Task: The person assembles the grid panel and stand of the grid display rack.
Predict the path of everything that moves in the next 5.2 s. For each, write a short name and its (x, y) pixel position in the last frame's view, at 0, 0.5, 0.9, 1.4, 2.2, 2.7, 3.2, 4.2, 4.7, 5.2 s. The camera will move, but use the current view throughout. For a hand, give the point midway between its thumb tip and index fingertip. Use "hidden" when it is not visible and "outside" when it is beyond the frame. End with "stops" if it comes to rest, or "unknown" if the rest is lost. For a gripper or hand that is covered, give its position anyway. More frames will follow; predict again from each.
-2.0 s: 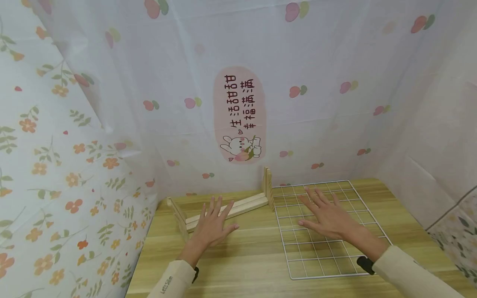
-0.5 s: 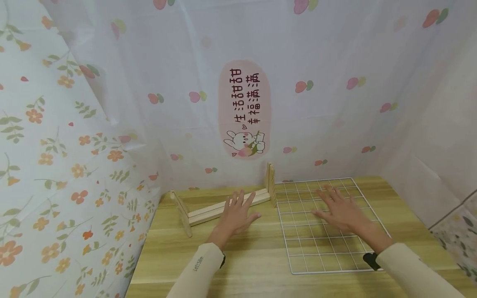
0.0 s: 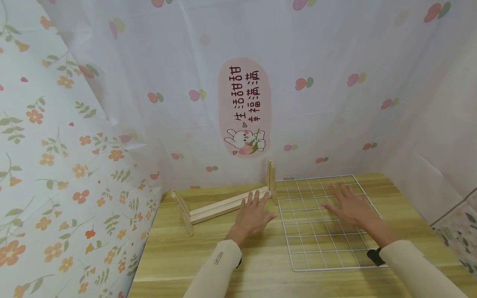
left hand: (275, 203) (285, 202) (291, 202) (292, 202) (294, 200) (293, 201) (292, 203) (294, 204) (296, 201) (298, 196)
right hand: (331, 196) (336, 194) (337, 194) (342, 193) (354, 192) (351, 196) (352, 196) (352, 200) stops

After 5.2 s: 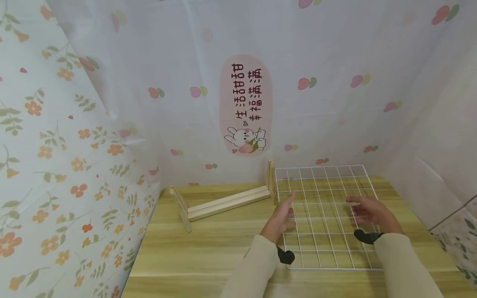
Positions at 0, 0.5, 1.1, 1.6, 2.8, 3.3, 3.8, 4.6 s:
white wire grid panel: (333, 214) (333, 209) (334, 201) (334, 198) (332, 186) (332, 182) stops
left hand: (296, 196) (298, 194) (303, 188) (302, 185) (301, 178) (299, 175) stops
right hand: (349, 202) (351, 198) (355, 192) (356, 188) (358, 179) (357, 175) stops

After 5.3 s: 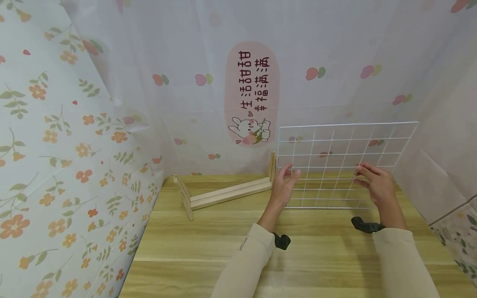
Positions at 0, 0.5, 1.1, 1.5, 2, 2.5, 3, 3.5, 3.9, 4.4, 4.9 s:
left hand: (300, 167) (300, 168) (300, 169) (299, 169) (296, 169) (289, 166) (278, 164) (264, 161) (255, 161) (239, 158) (225, 158)

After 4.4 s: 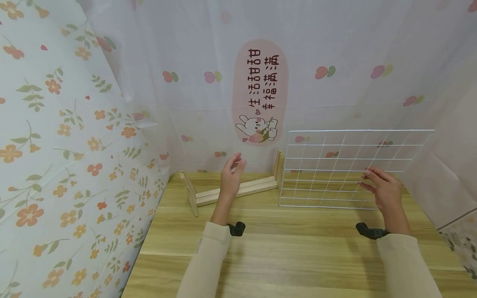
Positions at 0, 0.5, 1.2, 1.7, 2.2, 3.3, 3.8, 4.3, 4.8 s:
left hand: (245, 156) (232, 155) (213, 158) (204, 160) (198, 161) (185, 168) (186, 171) stops

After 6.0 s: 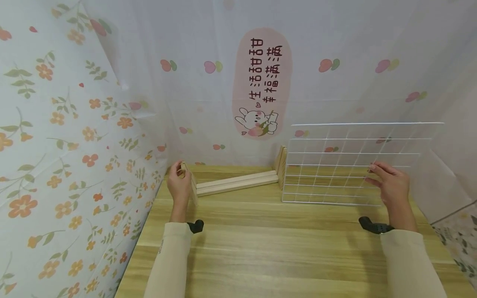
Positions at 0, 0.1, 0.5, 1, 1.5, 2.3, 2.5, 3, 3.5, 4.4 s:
white wire grid panel: (350, 169) (350, 168) (351, 165) (350, 160) (347, 157) (337, 151) (336, 149) (333, 143) (325, 137) (313, 130)
wooden rack stand: (237, 182) (237, 182) (239, 182) (243, 182) (247, 183) (254, 183) (256, 183) (260, 183) (261, 183) (265, 183)
left hand: (186, 166) (186, 166) (188, 165) (192, 164) (197, 163) (205, 161) (207, 160) (210, 160) (213, 160) (217, 158)
right hand: (375, 166) (375, 165) (375, 162) (375, 158) (373, 154) (362, 148) (361, 147) (358, 141) (349, 135) (340, 127)

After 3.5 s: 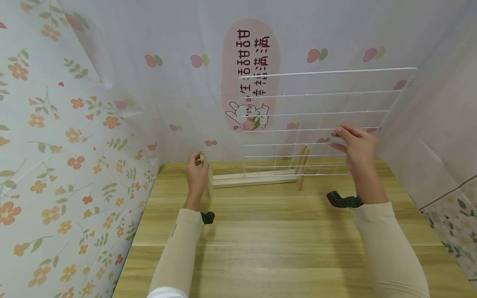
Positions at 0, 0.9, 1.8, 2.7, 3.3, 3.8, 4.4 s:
white wire grid panel: (315, 129) (304, 123) (296, 117) (294, 115) (292, 114) (284, 113) (276, 110)
left hand: (205, 157) (209, 155) (210, 155) (209, 135) (212, 119) (211, 113) (208, 111)
right hand: (340, 126) (330, 118) (323, 112) (322, 110) (318, 108) (310, 106) (304, 105)

